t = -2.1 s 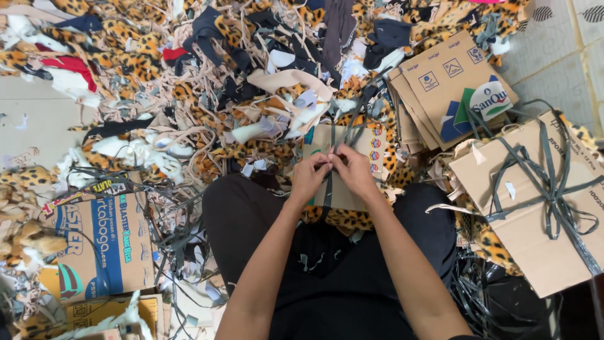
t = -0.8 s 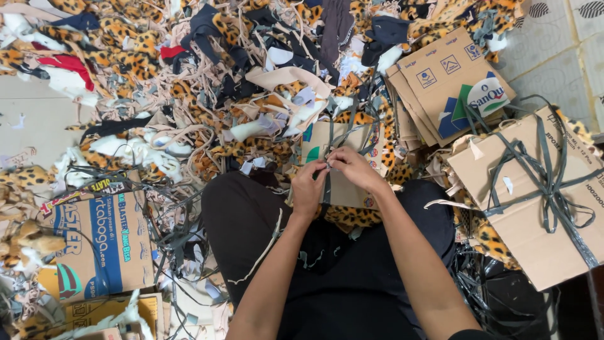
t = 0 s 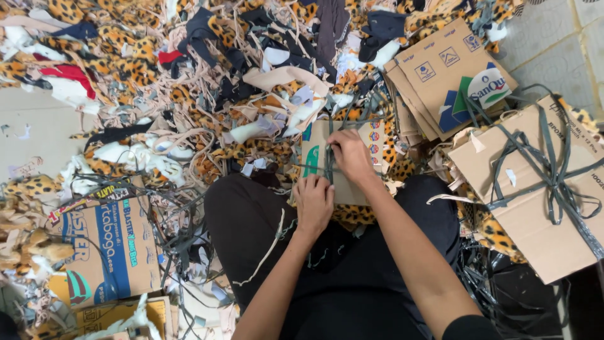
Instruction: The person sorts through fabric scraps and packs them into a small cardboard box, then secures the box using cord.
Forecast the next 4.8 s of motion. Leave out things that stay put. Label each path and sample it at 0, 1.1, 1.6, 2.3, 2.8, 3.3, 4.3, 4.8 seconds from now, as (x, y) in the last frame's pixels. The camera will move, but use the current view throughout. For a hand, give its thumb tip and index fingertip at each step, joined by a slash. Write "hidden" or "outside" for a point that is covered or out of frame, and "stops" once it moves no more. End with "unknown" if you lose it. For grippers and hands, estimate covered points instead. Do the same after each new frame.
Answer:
small tied bundle of cardboard and leopard fabric with green print: (342, 164) (346, 162) (404, 129) outside outside (592, 185) (550, 192) (550, 192)
left hand: (334, 185)/(327, 188) (316, 171)/(291, 164) (370, 129)/(347, 114) (593, 217)/(549, 245) (522, 173)/(464, 159) (594, 114)/(530, 107) (494, 130)/(456, 112) (374, 129)/(345, 109)
right hand: (333, 148)/(329, 144) (372, 162)/(384, 154) (458, 129)/(461, 127) outside outside outside outside (399, 95)/(437, 76)

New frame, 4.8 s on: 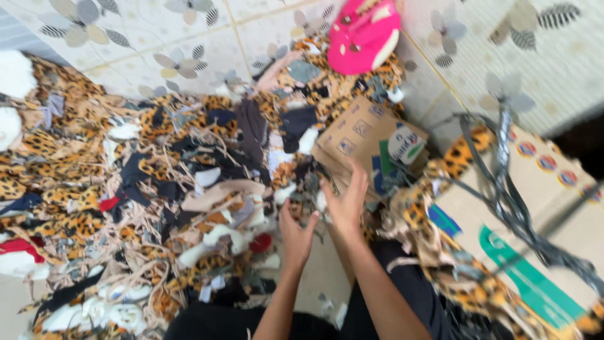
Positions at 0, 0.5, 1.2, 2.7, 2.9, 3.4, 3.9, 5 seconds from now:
pink plush slipper: (363, 36) (364, 35) (312, 22) (206, 73) stops
bunch of leopard-print fabric scraps: (326, 85) (326, 85) (299, 76) (294, 99) (252, 109) (266, 131) (273, 149) (230, 175)
left hand: (318, 213)/(288, 199) (321, 115)/(295, 87) (312, 163)/(287, 143) (290, 249)/(271, 237) (290, 246)/(274, 244) (284, 238)/(279, 260) (287, 244)/(283, 250) (240, 234)/(211, 221)
right hand: (324, 183)/(349, 159) (348, 77)/(387, 65) (291, 105)/(285, 80) (277, 93)/(293, 80) (226, 136)/(233, 133) (267, 94)/(271, 89) (274, 95)/(288, 101) (216, 203)/(236, 175)

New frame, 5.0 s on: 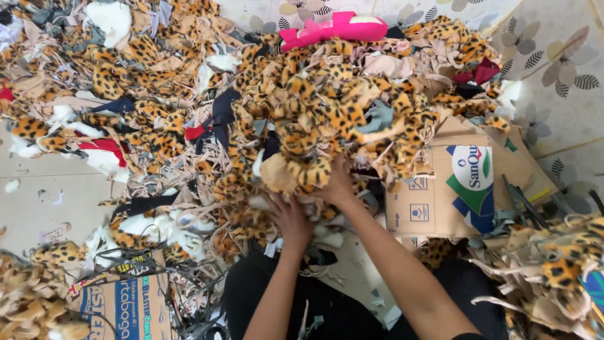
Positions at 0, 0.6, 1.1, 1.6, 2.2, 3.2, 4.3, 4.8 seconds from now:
bunch of leopard-print fabric scraps: (307, 142) (298, 162) (318, 132) stops
stack of SanQua cardboard pieces: (448, 184) (448, 184) (444, 187) (495, 168) stops
left hand: (312, 211)/(290, 190) (302, 209)/(283, 194) (401, 203)/(378, 199) (431, 212)/(413, 201) outside outside outside outside
right hand: (309, 178)/(331, 151) (327, 195)/(327, 166) (416, 229)/(459, 208) (431, 243)/(455, 225) outside outside outside unknown

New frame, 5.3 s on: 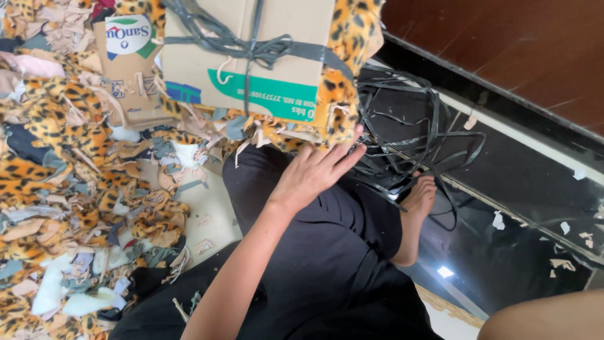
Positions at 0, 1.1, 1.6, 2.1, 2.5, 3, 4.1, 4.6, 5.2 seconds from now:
length of black plastic cord: hidden (150, 235) (185, 222) (204, 223) stops
left hand: (337, 153)/(365, 144) outside (142, 311)/(147, 312) (163, 295)/(163, 300) (182, 267)/(176, 268) (159, 250)/(160, 257) (187, 250)/(182, 251) (164, 229)/(156, 227) (145, 212)/(126, 216)

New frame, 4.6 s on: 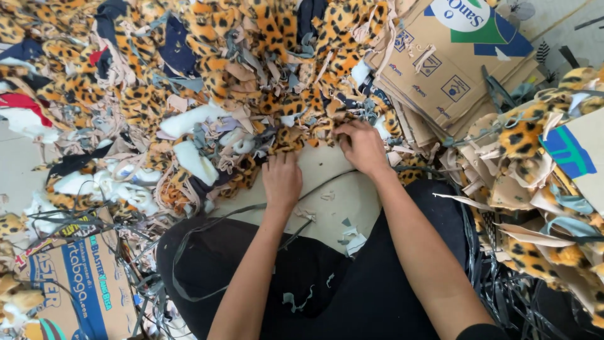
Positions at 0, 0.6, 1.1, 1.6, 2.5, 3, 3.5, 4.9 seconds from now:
length of black plastic cord: hidden hidden hidden hidden outside outside (357, 315) (308, 234)
left hand: (294, 164)/(291, 156) (288, 132)/(272, 119) (285, 134)/(273, 116) (365, 209)/(372, 187) outside outside (250, 243)/(242, 246) (306, 217)/(301, 196)
right hand: (341, 140)/(334, 131) (338, 126)/(336, 112) (337, 132)/(332, 109) (391, 213)/(383, 204) outside outside outside/(424, 309) (319, 254)/(326, 246)

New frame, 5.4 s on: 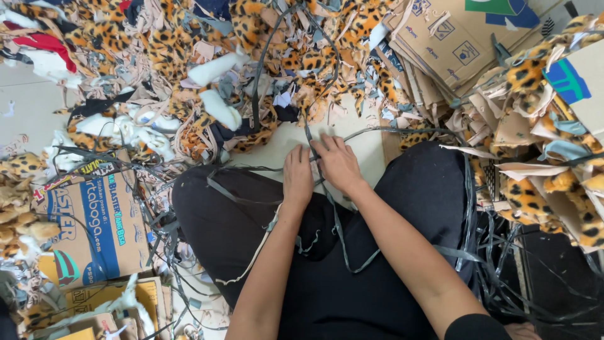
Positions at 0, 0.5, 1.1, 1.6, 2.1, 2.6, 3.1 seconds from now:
length of black plastic cord: (316, 165) (320, 164) (317, 137) (319, 141) (318, 139) (319, 147) (332, 184)
left hand: (308, 164)/(308, 149) (306, 160)/(307, 142) (304, 103)/(295, 88) (314, 146)/(316, 126) (307, 131)/(307, 104) (310, 139)/(310, 110) (351, 111)/(352, 88)
right hand: (320, 160)/(312, 143) (324, 166)/(318, 145) (325, 162)/(317, 138) (326, 159)/(319, 140) (327, 162)/(319, 139) (323, 158)/(321, 132) (410, 91)/(435, 61)

